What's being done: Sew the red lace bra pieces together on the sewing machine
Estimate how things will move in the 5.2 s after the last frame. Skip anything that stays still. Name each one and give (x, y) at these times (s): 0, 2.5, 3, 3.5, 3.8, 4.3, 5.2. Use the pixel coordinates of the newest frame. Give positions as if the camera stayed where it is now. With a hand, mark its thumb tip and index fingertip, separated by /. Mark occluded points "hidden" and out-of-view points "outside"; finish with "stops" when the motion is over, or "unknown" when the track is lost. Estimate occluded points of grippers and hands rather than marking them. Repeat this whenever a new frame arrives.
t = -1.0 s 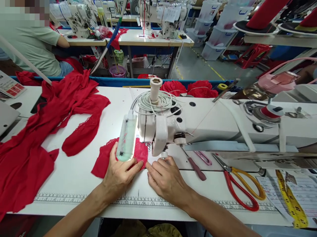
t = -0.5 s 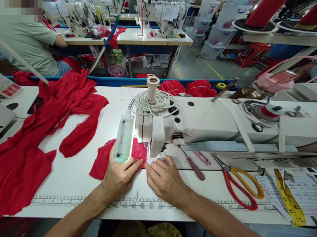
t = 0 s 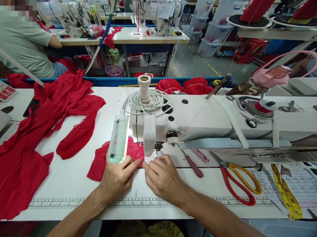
small red lace bra piece: (114, 159) (115, 156) (116, 158) (118, 155) (120, 145) (122, 132) (122, 132)
right hand: (147, 170)/(142, 165) (149, 159)/(141, 152) (149, 159)/(141, 152) (152, 157)/(144, 153) (153, 156)/(146, 155) (151, 161)/(144, 159) (149, 163)/(142, 162)

